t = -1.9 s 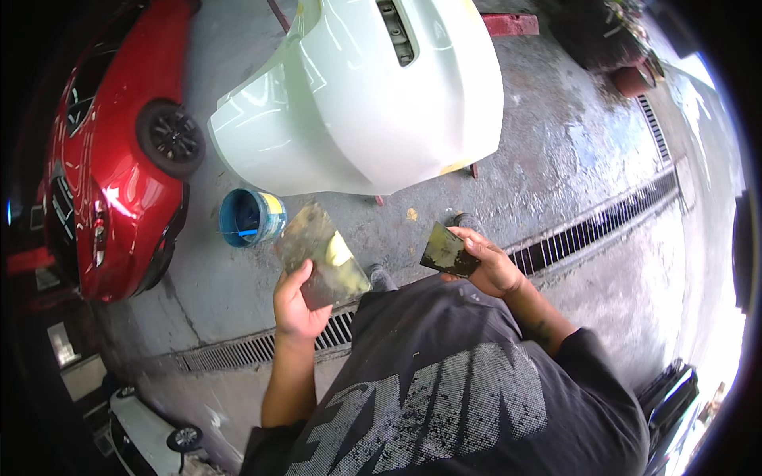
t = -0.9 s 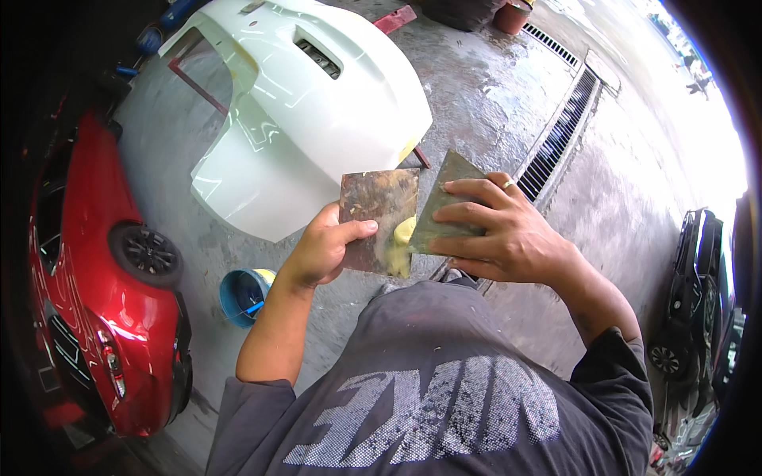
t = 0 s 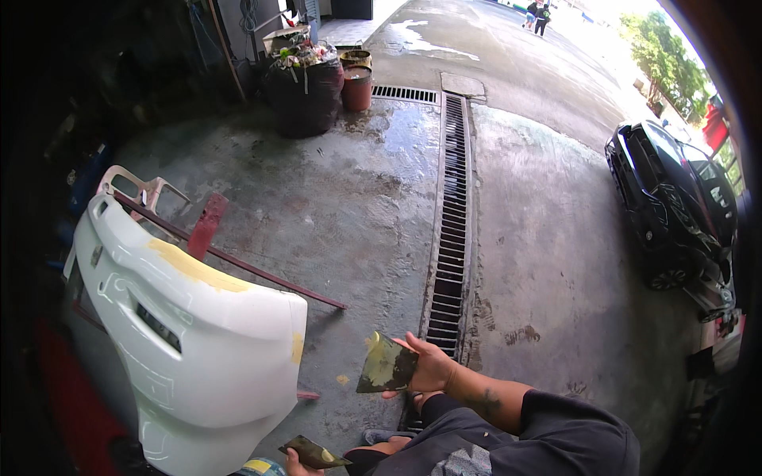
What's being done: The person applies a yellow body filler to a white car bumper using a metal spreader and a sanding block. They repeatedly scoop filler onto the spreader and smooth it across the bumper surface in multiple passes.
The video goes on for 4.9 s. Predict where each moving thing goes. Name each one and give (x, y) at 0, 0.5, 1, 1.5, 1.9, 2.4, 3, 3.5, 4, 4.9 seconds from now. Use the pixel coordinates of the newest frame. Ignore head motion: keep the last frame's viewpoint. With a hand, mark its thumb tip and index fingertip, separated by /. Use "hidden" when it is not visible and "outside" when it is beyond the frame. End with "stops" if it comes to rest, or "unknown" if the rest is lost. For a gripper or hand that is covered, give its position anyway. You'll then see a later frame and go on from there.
metal filler palette plate: (314, 453) (343, 394) (322, 401) (303, 403) stops
metal filler spreader: (387, 365) (344, 340) (326, 346) (311, 343) (311, 339) (309, 338) (306, 337) (311, 339) (308, 335) (318, 337)
left hand: (288, 449)/(302, 439) (325, 380)/(328, 374) (307, 388)/(289, 367) (294, 386)/(284, 367) (299, 388)/(289, 369) (301, 390)/(290, 369) (302, 393)/(294, 372) (302, 396)/(296, 374) (295, 390)/(290, 370) (302, 393)/(292, 369)
right hand: (409, 334)/(378, 345) (361, 321)/(340, 324) (333, 355)/(322, 345) (314, 355)/(307, 348) (314, 351)/(306, 344) (312, 351)/(304, 346) (311, 351)/(303, 351) (316, 357)/(308, 358) (313, 351)/(305, 351) (325, 353)/(317, 356)

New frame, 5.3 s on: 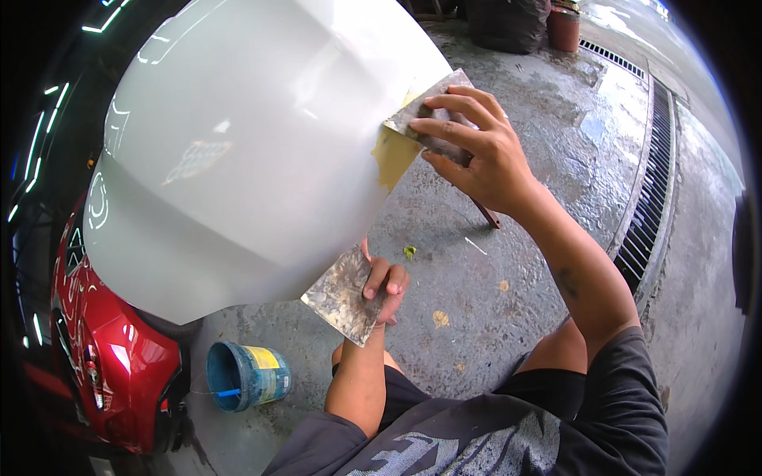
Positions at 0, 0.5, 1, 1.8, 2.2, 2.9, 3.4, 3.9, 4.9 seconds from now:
metal filler spreader: (436, 115) (453, 162) (423, 123) (426, 145) (436, 149) (424, 147) (414, 126) (450, 145) (434, 105)
right hand: (433, 157)/(416, 130) (450, 199)/(433, 180) (425, 169)/(408, 147) (430, 195)/(408, 178) (439, 205)/(420, 189) (423, 204)/(400, 188) (418, 184)/(395, 168) (444, 192)/(428, 176) (433, 156)/(416, 130)

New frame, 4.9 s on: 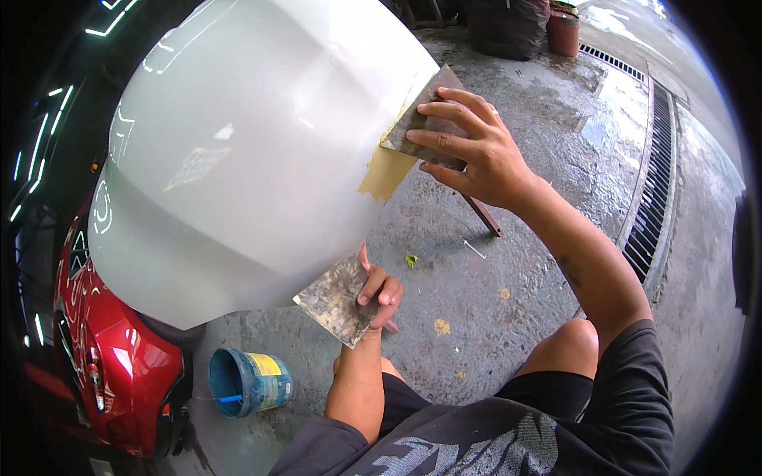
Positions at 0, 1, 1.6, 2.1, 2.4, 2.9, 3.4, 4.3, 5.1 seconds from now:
metal filler palette plate: (337, 300) (336, 302) (337, 299) (337, 302) (339, 298) (339, 296) (338, 294) (394, 315) (434, 334)
metal filler spreader: (431, 117) (423, 131) (414, 136) (446, 167) (423, 155) (426, 162) (465, 172) (523, 291) (480, 336)
left hand: (353, 270)/(365, 238) (348, 270)/(365, 233) (350, 267)/(367, 231) (347, 270)/(368, 235) (347, 263)/(369, 230) (350, 263)/(369, 233) (351, 262)/(372, 228) (384, 282)/(417, 275) (426, 329)/(445, 318)
right hand: (431, 168)/(413, 142) (425, 186)/(406, 164) (416, 192)/(396, 173) (441, 215)/(422, 197) (426, 212)/(406, 196) (429, 211)/(407, 201) (459, 213)/(444, 201) (553, 300)/(528, 267) (484, 358)/(452, 348)

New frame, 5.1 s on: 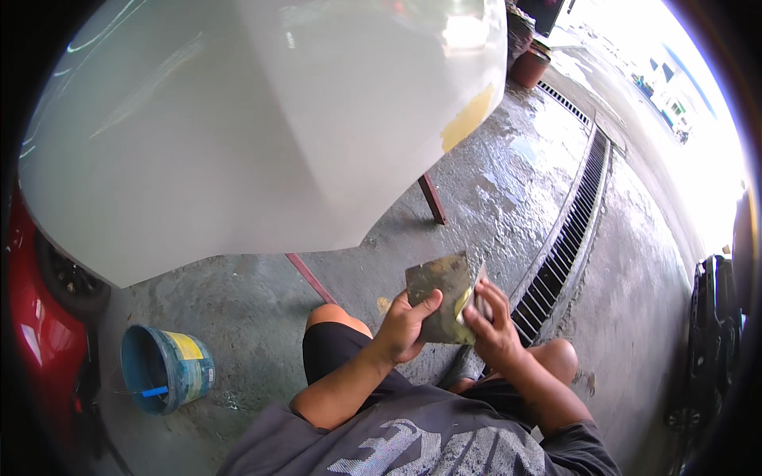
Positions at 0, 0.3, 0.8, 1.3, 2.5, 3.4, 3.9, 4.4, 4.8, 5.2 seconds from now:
metal filler palette plate: (439, 297) (419, 266) (433, 259) (428, 287) (414, 242) (404, 253) (403, 222) (413, 293) (338, 267) (341, 270)
metal filler spreader: (477, 300) (508, 268) (464, 280) (469, 296) (478, 264) (507, 211) (521, 148) (548, 167) (518, 137) (511, 128)
left hand: (435, 292)/(448, 283) (423, 264)/(434, 252) (434, 259)/(442, 243) (418, 280)/(442, 273) (421, 249)/(424, 232) (391, 254)/(389, 200) (386, 223)/(380, 180) (405, 303)/(404, 264) (329, 280)/(319, 241) (330, 277)/(324, 233)
right hand: (474, 323)/(460, 310) (522, 292)/(500, 271) (476, 312)/(448, 293) (473, 329)/(458, 316) (489, 298)/(466, 271) (550, 211)/(520, 190) (539, 132)/(515, 123) (562, 147)/(546, 138) (531, 117)/(519, 106) (516, 104)/(504, 98)

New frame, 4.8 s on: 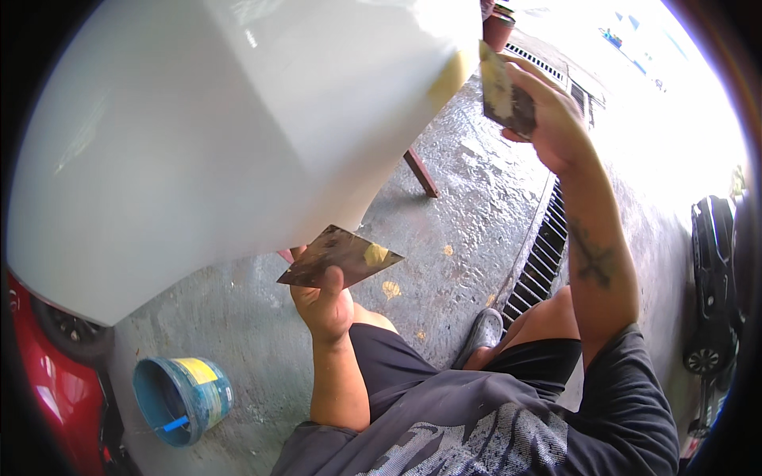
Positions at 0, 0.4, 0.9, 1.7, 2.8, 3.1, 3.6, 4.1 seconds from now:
metal filler palette plate: (339, 257) (343, 259) (342, 257) (343, 257) (337, 261) (336, 261) (336, 263) (424, 278)
metal filler spreader: (506, 92) (497, 83) (485, 66) (466, 60) (450, 103) (440, 112) (447, 170) (477, 285)
left hand: (332, 272)/(313, 233) (333, 268)/(317, 222) (328, 265)/(316, 221) (328, 265)/(317, 222) (322, 269)/(312, 224) (321, 269)/(309, 224) (320, 269)/(310, 226) (422, 281)/(439, 267)
right hand: (517, 69)/(501, 60) (500, 57)/(484, 54) (488, 50)/(478, 50) (462, 66)/(462, 54) (435, 115)/(443, 88) (424, 130)/(436, 99) (442, 191)/(442, 154) (475, 336)/(464, 340)

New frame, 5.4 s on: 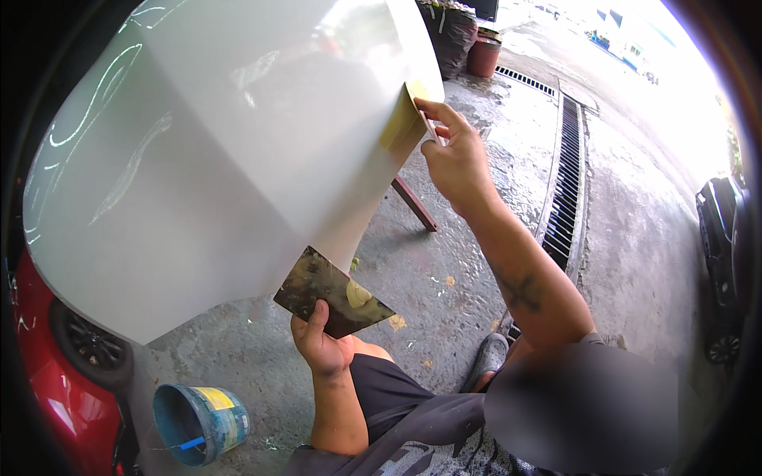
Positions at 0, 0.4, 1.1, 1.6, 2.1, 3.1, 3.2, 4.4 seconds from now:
metal filler spreader: (424, 115) (406, 148) (433, 194) (457, 122) (441, 96) (380, 189) (384, 196) (385, 180)
right hand: (430, 145)/(417, 104) (407, 179)/(400, 133) (430, 210)/(421, 175) (457, 132)/(449, 107) (443, 114)/(436, 90) (383, 223)/(382, 178) (392, 220)/(391, 178) (396, 208)/(387, 161)

